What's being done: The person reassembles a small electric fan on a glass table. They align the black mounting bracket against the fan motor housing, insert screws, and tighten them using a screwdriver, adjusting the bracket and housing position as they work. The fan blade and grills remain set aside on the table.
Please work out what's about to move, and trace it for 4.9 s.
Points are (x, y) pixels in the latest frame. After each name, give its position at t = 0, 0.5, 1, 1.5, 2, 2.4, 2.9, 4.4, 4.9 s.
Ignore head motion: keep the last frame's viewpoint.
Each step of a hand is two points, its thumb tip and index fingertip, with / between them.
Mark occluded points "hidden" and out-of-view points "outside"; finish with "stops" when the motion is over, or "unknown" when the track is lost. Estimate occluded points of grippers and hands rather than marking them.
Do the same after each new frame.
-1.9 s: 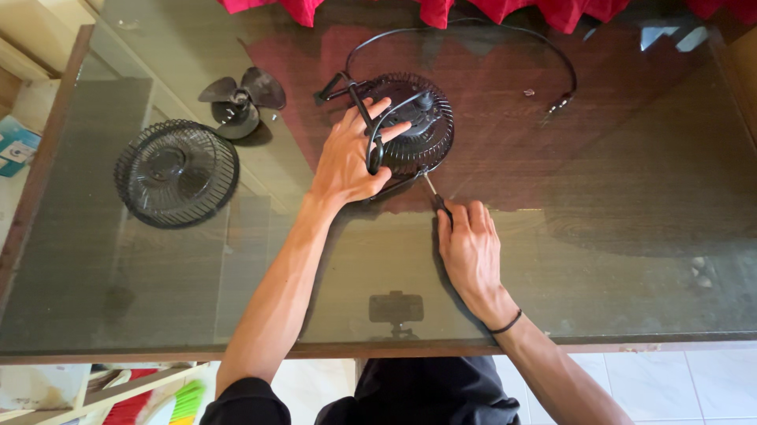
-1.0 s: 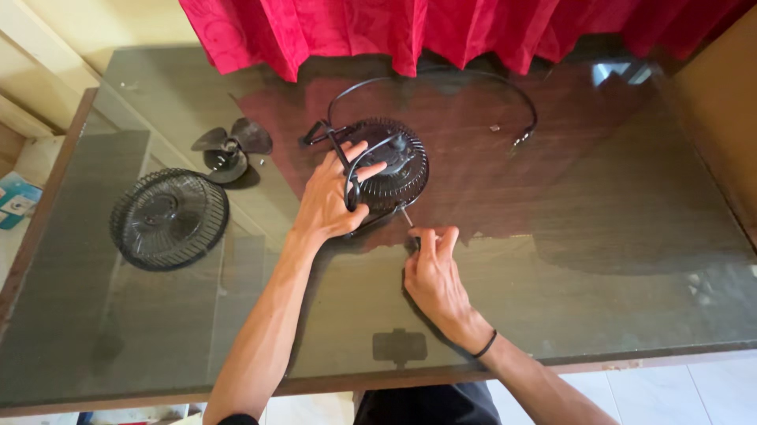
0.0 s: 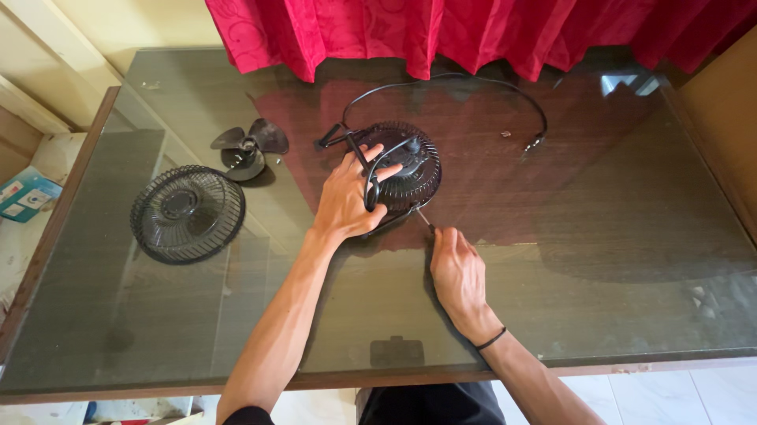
right hand: (436, 231)/(443, 239) (434, 230)/(443, 236) (433, 235)/(439, 231) (432, 241)/(433, 230) (431, 248)/(438, 228) (432, 237)/(439, 232) stops

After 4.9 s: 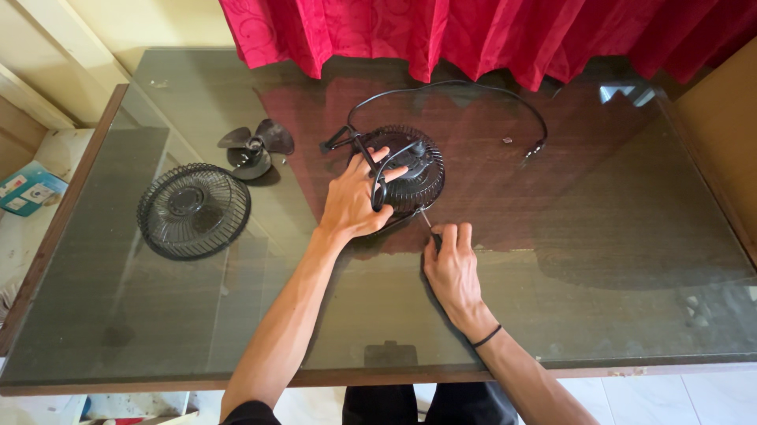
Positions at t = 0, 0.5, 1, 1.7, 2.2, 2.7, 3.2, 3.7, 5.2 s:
black fan motor housing with rear grill and cord: (401, 169) (400, 169) (400, 170) (402, 171) (404, 172) (405, 181) (397, 187) (404, 230) (385, 196)
black mounting bracket: (365, 156) (363, 156) (365, 156) (367, 158) (368, 155) (369, 157) (356, 159) (369, 180) (421, 149)
black-handled screwdriver: (434, 235) (428, 234) (430, 230) (430, 232) (428, 226) (438, 225) (443, 218) (435, 245) (435, 245)
left hand: (386, 208)/(405, 168) (388, 208)/(404, 168) (387, 210)/(404, 170) (388, 210)/(403, 171) (386, 214)/(406, 175) (369, 212)/(399, 185) (343, 206)/(377, 183) (348, 228)/(371, 194) (382, 181)/(333, 176)
right hand: (430, 240)/(439, 228) (435, 237)/(437, 236) (431, 239)/(435, 230) (425, 235)/(435, 230) (431, 230)/(434, 231) (440, 231)/(444, 234) (450, 224)/(455, 224) (433, 177)/(429, 167) (437, 204)/(440, 191)

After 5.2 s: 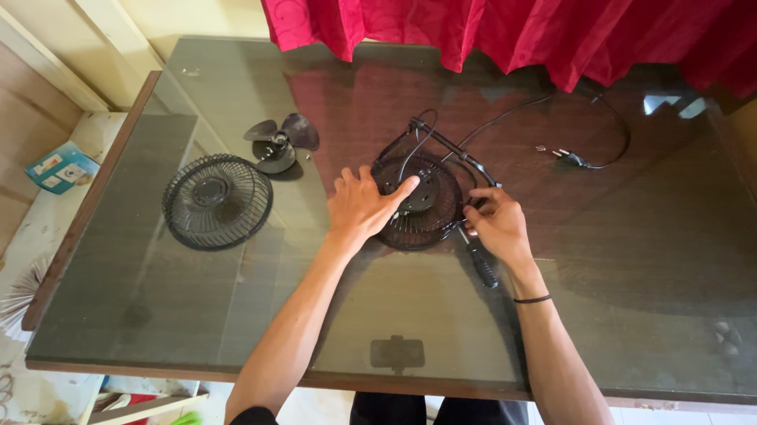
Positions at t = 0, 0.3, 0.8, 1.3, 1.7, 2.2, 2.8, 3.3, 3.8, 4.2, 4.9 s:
black fan motor housing with rear grill and cord: (415, 198) (416, 189) (422, 152) (411, 178) (409, 185) (409, 189) (409, 187) (412, 180) (408, 175) stops
black mounting bracket: (459, 153) (463, 145) (495, 111) (467, 155) (458, 169) (460, 165) stops
left hand: (415, 184)/(364, 176) (390, 174)/(380, 161) (380, 157)/(365, 123) (389, 180)/(377, 146) (392, 188)/(384, 153) (391, 189)/(385, 155) (392, 188)/(385, 155) (409, 176)/(407, 171) (439, 235)/(447, 222) (418, 220)/(424, 212) (422, 219)/(425, 213)
right hand: (469, 210)/(472, 197) (473, 199)/(471, 189) (488, 185)/(484, 178) (454, 208)/(452, 202) (446, 215)/(443, 210) (510, 193)/(503, 189) (529, 166)/(524, 160) (491, 199)/(488, 191) (450, 232)/(452, 206) (456, 230)/(453, 213) (445, 221)/(447, 213)

